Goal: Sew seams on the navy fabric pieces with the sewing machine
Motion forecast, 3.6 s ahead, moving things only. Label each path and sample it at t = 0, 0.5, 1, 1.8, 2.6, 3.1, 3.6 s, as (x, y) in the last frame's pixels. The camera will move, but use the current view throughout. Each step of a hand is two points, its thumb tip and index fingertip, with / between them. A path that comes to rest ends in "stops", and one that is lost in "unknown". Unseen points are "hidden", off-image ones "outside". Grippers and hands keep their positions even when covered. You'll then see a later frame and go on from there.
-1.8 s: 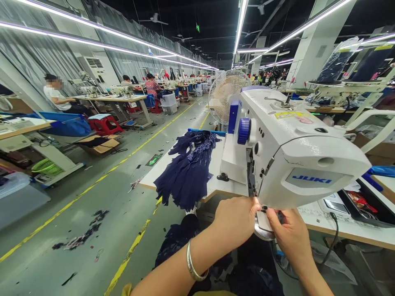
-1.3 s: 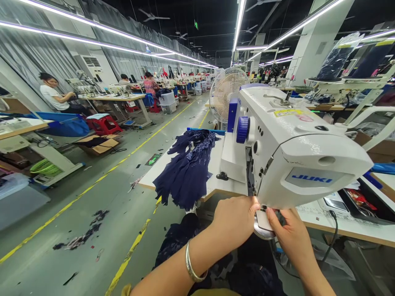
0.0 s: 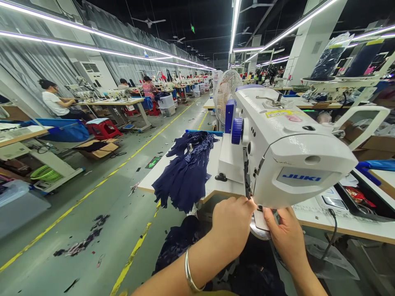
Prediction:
left hand: (250, 206)/(250, 212) (250, 207)/(251, 213) (243, 210)/(250, 212) (248, 206)/(238, 219) unknown
right hand: (267, 208)/(263, 205) (267, 208)/(263, 206) (260, 206)/(256, 224) (257, 204)/(257, 212) (310, 237)/(299, 251) (348, 183)/(347, 185) (345, 223)/(331, 221)

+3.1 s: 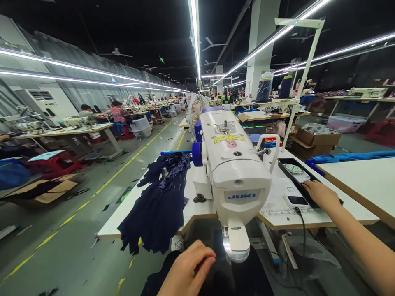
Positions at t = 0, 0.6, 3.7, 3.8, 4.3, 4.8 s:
left hand: (211, 256)/(216, 260) (236, 240)/(244, 236) unknown
right hand: (304, 182)/(304, 183) (306, 221)/(298, 221) unknown

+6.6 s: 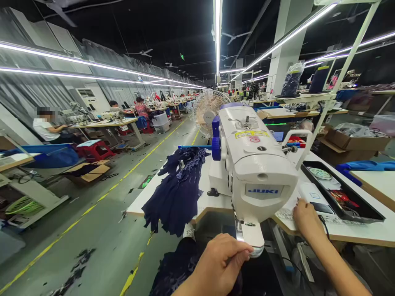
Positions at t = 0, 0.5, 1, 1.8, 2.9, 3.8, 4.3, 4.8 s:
left hand: (247, 256)/(256, 256) (262, 279)/(267, 281) (247, 247)/(253, 245) (240, 245)/(247, 242) (241, 226)/(239, 239) (244, 233)/(247, 234) (239, 238)/(244, 237) (239, 238)/(244, 237)

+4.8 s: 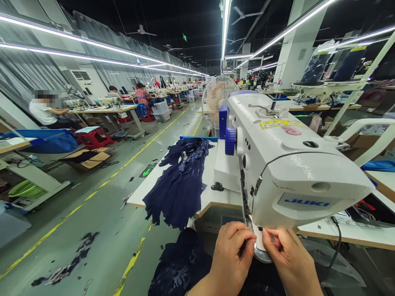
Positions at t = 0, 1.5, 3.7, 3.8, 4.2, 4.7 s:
left hand: (250, 241)/(257, 240) (253, 230)/(260, 231) (194, 250)/(196, 254) (195, 247)/(196, 250) (199, 248)/(201, 247) (266, 286)/(268, 272)

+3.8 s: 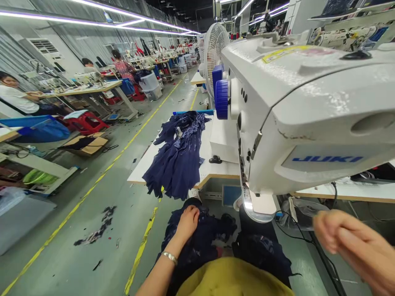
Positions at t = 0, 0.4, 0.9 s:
left hand: (197, 212)/(198, 214) (200, 213)/(202, 212) (260, 238)/(262, 228)

